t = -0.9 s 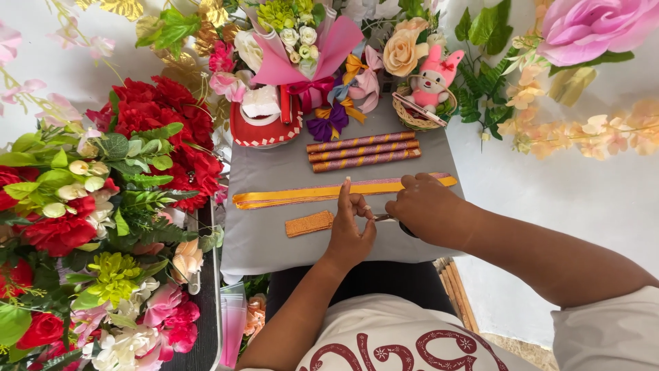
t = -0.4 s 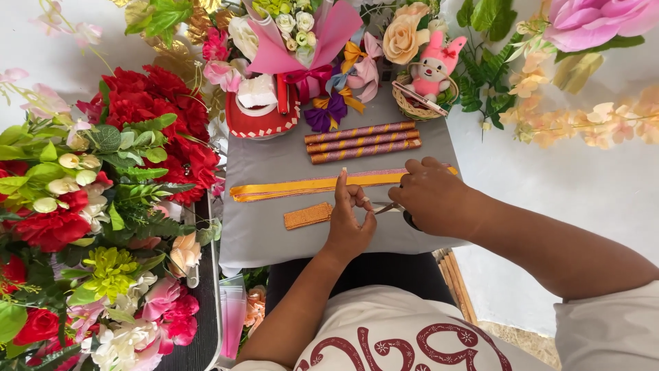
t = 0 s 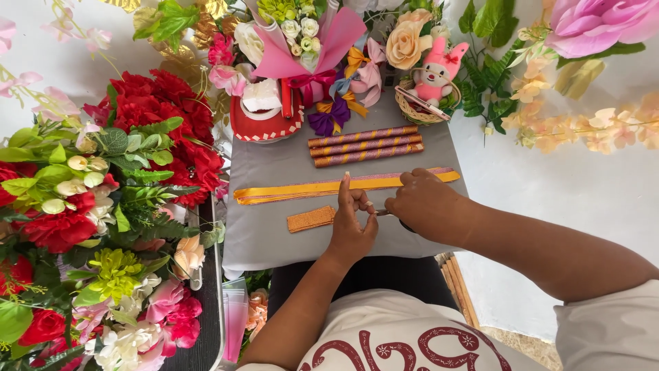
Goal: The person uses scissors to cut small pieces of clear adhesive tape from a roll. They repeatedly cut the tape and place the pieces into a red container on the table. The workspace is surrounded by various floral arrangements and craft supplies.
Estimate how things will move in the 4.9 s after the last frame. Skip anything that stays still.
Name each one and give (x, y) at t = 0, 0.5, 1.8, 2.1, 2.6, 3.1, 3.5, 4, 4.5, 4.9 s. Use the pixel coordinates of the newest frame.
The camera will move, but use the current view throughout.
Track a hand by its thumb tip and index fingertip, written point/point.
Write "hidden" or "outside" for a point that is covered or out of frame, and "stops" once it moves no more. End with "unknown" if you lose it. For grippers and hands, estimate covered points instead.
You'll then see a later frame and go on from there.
black-handled scissors: (394, 213) (442, 211) hidden hidden hidden hidden hidden hidden hidden hidden
left hand: (373, 218)/(346, 177) (315, 186)/(284, 155) (237, 158)/(229, 145) (235, 158)/(224, 147) (230, 158)/(224, 148) (228, 154)/(238, 143) (232, 155)/(241, 142) (227, 159)/(224, 146) stops
right hand: (420, 215)/(406, 211) (453, 222)/(445, 204) (263, 155)/(263, 153) (239, 116)/(243, 114) (240, 120)/(247, 118) (228, 122)/(228, 126) (245, 141)/(242, 139) (239, 111)/(245, 112) (239, 121)/(246, 108) (235, 114)/(236, 107)

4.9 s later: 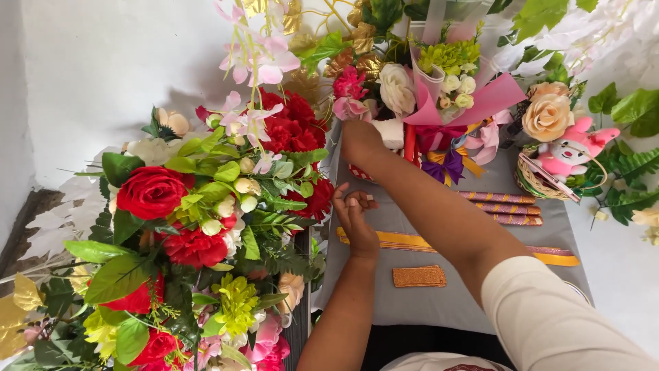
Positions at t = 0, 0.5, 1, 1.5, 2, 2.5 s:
left hand: (351, 201)/(346, 186) (350, 200)/(344, 185) (355, 199)/(346, 185) (359, 198)/(350, 185) (374, 203)/(360, 186) (512, 313)/(510, 284)
right hand: (347, 149)/(348, 141) (375, 192)/(371, 191) (347, 138)/(352, 137) (345, 133)/(347, 126) (497, 193)/(497, 187) (578, 361)/(569, 362)

